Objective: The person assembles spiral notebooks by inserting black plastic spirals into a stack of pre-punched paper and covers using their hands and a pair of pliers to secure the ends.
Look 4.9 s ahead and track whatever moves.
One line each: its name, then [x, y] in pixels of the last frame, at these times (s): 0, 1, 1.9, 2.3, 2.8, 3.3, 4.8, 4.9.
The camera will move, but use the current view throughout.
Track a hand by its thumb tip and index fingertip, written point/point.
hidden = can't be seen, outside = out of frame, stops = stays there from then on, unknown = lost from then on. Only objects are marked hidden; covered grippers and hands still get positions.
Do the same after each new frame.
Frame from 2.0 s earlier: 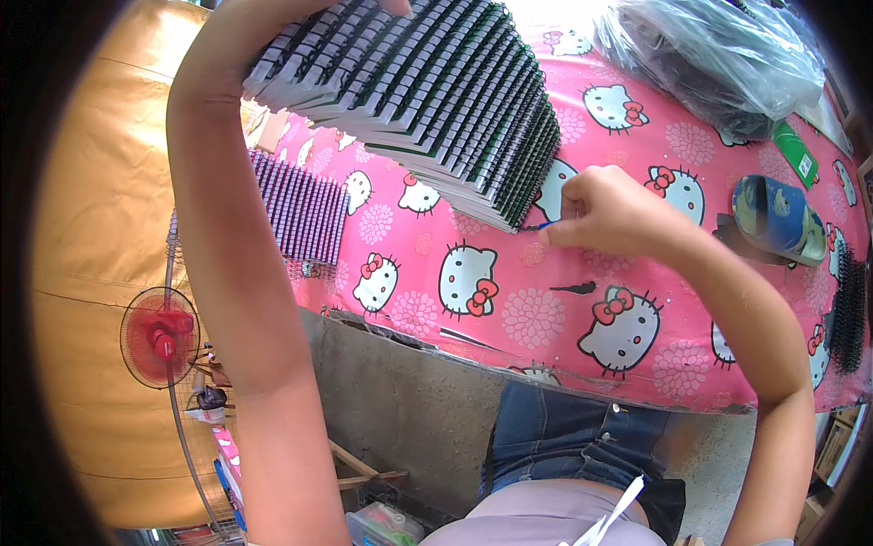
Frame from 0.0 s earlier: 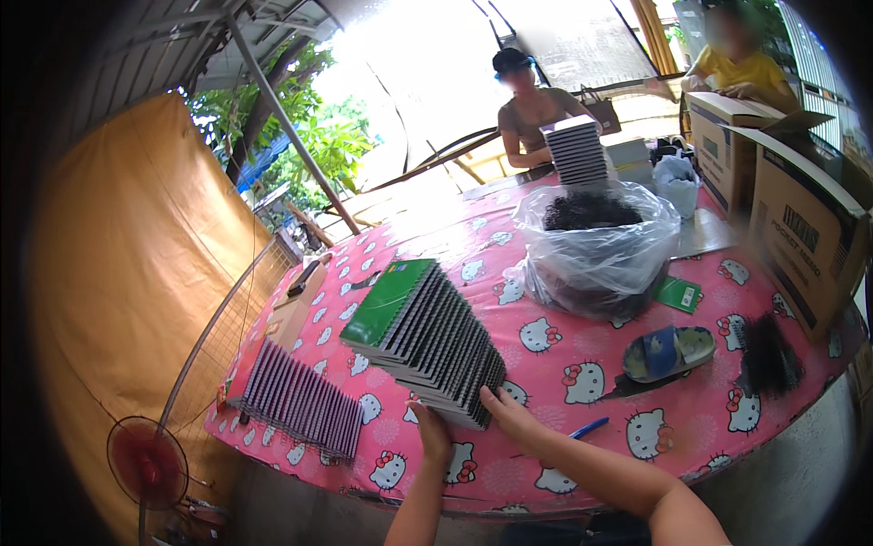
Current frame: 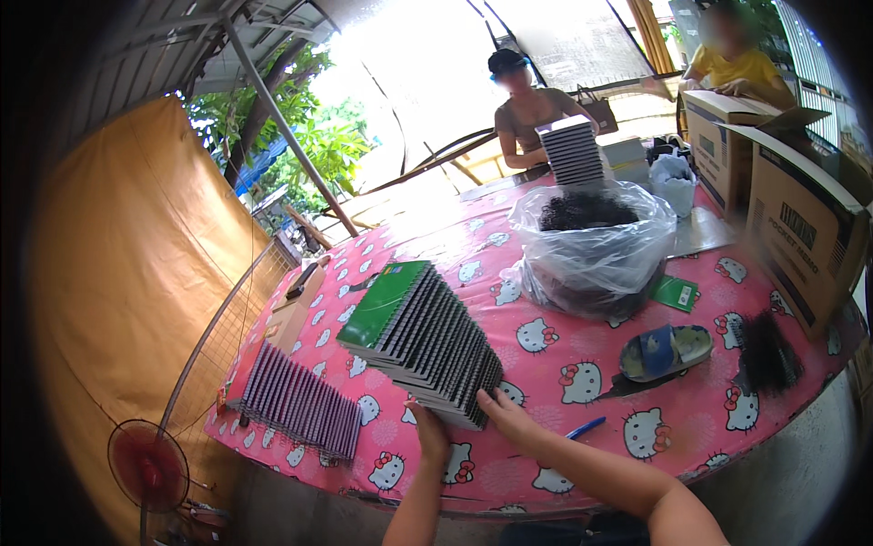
stack of green spiral notebooks: [423, 343] [441, 351] [445, 346] [447, 361] [439, 368] stops
blue-handled pliers: [585, 429] [585, 429] [585, 429] [585, 429] [585, 429] [587, 429] [475, 357] [473, 357]
left hand: [407, 399]/[431, 382] [466, 420]/[462, 407] [417, 368]/[430, 359] [429, 428]/[444, 422] [426, 445]/[441, 432] [417, 407]/[442, 395] [428, 377]/[408, 373] [428, 377]/[411, 374]
right hand: [476, 389]/[491, 389] [489, 374]/[516, 372] [492, 391]/[505, 402] [514, 353]/[495, 372] [538, 428]/[547, 377] [596, 445]/[595, 415] [473, 382]/[482, 335] [472, 382]/[481, 334]

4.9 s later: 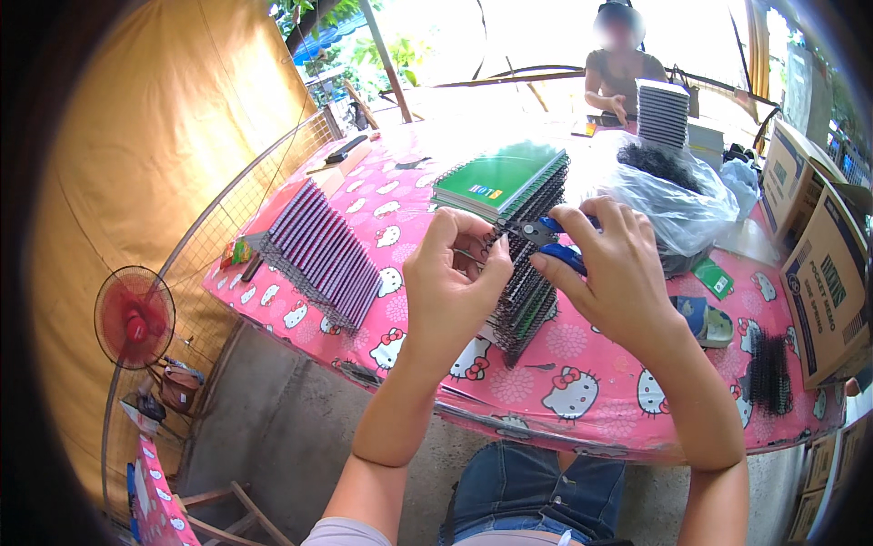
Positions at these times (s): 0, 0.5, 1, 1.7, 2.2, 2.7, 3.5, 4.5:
blue-handled pliers: [548, 239] [556, 249] [550, 253] [549, 257] [546, 269] [606, 305] [612, 313] hidden
bunch of black spiral offcuts: hidden hidden [463, 261] [477, 257] [470, 263] [536, 369] hidden hidden
left hand: [499, 244]/[484, 234] [489, 242]/[472, 238] [493, 240]/[471, 239] [497, 248]/[483, 232] [497, 254]/[475, 235] [485, 367]/[540, 297] outside [703, 292]/[724, 286]
right hand: [542, 262]/[564, 219] [538, 274]/[586, 251] [537, 277]/[584, 263] [536, 277]/[582, 256] [530, 283]/[578, 271] [613, 284]/[586, 313] [620, 289]/[591, 310] [615, 299]/[606, 298]

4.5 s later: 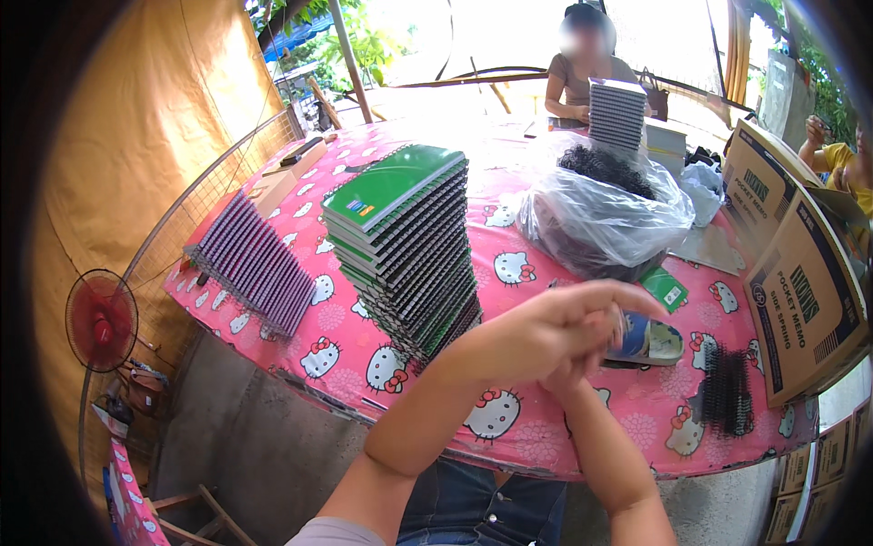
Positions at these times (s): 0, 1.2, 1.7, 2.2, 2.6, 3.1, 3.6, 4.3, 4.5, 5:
blue-handled pliers: hidden hidden [548, 329] [546, 325] [518, 316] [450, 280] [454, 285] [449, 287] [453, 288] [449, 297]
left hand: [617, 321]/[650, 311] [624, 301]/[616, 291] [317, 334]/[318, 327] [374, 347]/[365, 328] [364, 339]/[359, 326] [403, 294]/[378, 272] [398, 290]/[386, 284] [400, 290]/[378, 284] [402, 292]/[383, 288] [397, 296]/[379, 276]
right hand: [539, 314]/[533, 311] [554, 299]/[524, 316] [560, 301]/[526, 321] [554, 305]/[523, 322] [515, 322]/[509, 339] [431, 308]/[489, 253] [432, 309]/[488, 281] [432, 309]/[487, 268] [430, 311]/[485, 276] [429, 315]/[485, 291]

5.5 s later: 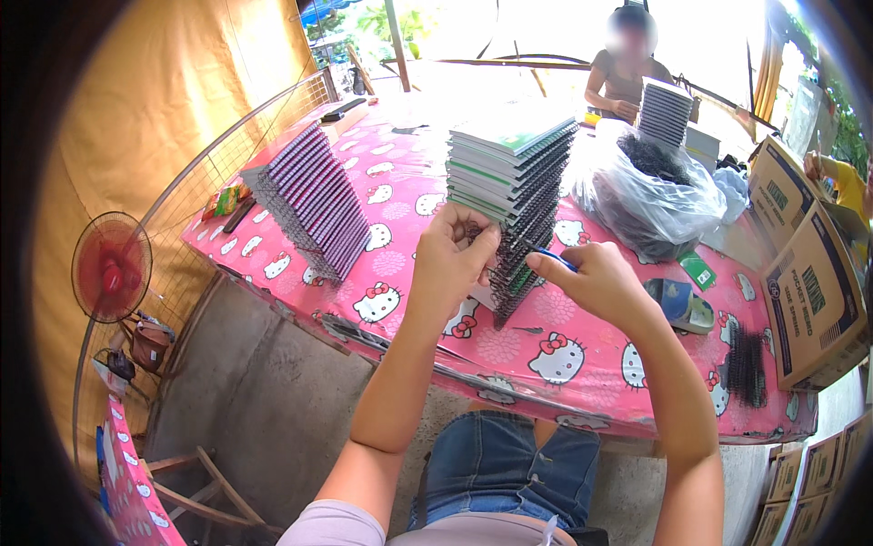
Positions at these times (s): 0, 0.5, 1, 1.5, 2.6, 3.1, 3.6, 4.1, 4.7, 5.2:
blue-handled pliers: [548, 255] [551, 254] [555, 263] [563, 273] [542, 280] [540, 290] [549, 302] [552, 303] [544, 305] [539, 308]
bunch of black spiral offcuts: [467, 239] [469, 236] [470, 243] [473, 252] [476, 269] [472, 274] [474, 282] [475, 288] [489, 298] [483, 301]
left hand: [496, 229]/[485, 224] [505, 235]/[485, 220] [505, 245]/[481, 229] [507, 252]/[485, 236] [507, 273]/[484, 257] [501, 273]/[479, 259] [502, 286]/[479, 271] [502, 289]/[476, 275] [510, 301]/[484, 279] [506, 301]/[482, 282]
right hand: [533, 269]/[572, 282] [536, 267]/[580, 269] [538, 279]/[581, 272] [542, 282]/[584, 277] [529, 290]/[568, 286] [527, 303]/[567, 298] [535, 315]/[570, 308] [539, 313]/[573, 302] [537, 314]/[568, 300] [532, 319]/[562, 309]

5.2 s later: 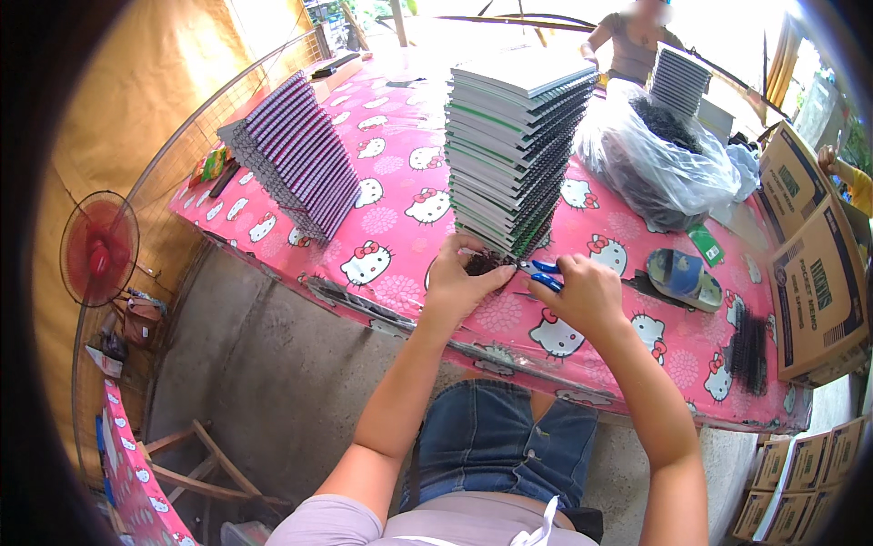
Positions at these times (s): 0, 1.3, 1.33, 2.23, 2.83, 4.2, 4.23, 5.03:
blue-handled pliers: [542, 273] [539, 282] [539, 284] [540, 291] [540, 288] [569, 281] [582, 274] [621, 264]
bunch of black spiral offcuts: [482, 263] [482, 274] [481, 274] [489, 286] [493, 292] hidden hidden [600, 236]
left hand: [506, 264]/[480, 243] [506, 276]/[482, 256] [506, 277]/[482, 257] [507, 290]/[488, 276] [502, 291]/[492, 279] [507, 299]/[497, 289] [511, 301]/[502, 291] [610, 205]/[609, 214]
right hand: [533, 285]/[566, 275] [531, 293]/[564, 281] [532, 299]/[564, 288] [534, 307]/[568, 292] [536, 302]/[568, 292] [560, 285]/[582, 298] [572, 273]/[584, 294] [644, 238]/[606, 248]

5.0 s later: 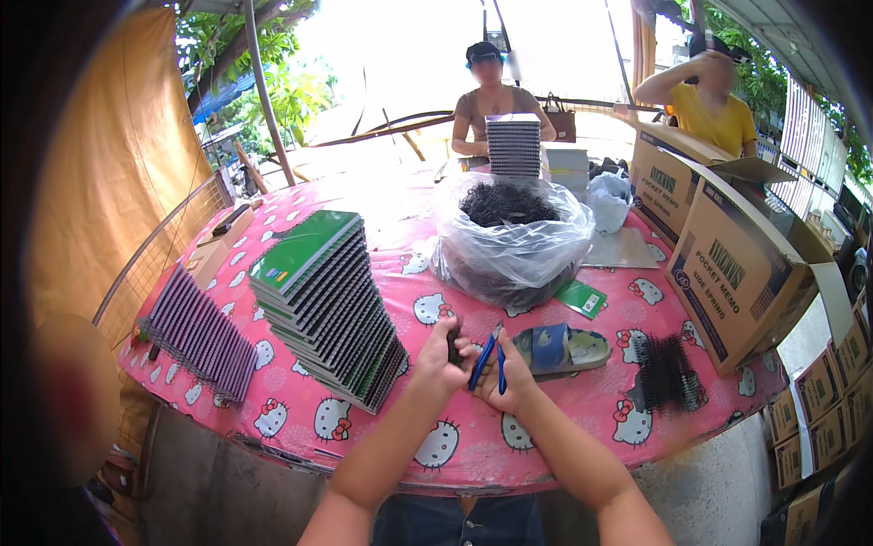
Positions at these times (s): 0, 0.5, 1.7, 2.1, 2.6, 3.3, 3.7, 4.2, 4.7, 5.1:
blue-handled pliers: [490, 359] [475, 364] [486, 364] [485, 367] [372, 310] [373, 323] [370, 330] [371, 343] [376, 354] [374, 342]
bunch of black spiral offcuts: [454, 345] [634, 388] hidden hidden hidden hidden hidden hidden hidden hidden
left hand: [456, 313]/[457, 322] [646, 295]/[671, 299] [521, 261]/[502, 229] [385, 189]/[369, 158] [369, 275]/[358, 270] [369, 281]/[343, 286] [377, 279]/[348, 295] [376, 262]/[352, 302] [378, 272]/[351, 304] [383, 276]/[346, 304]
right hand: [507, 326]/[470, 350] [491, 336]/[461, 359] [503, 330]/[470, 356] [490, 345]/[471, 367] [365, 332]/[380, 290] [366, 338]/[377, 301] [368, 342]/[379, 324] [369, 344]/[379, 334] [374, 342]/[379, 346] [372, 356]/[383, 341]

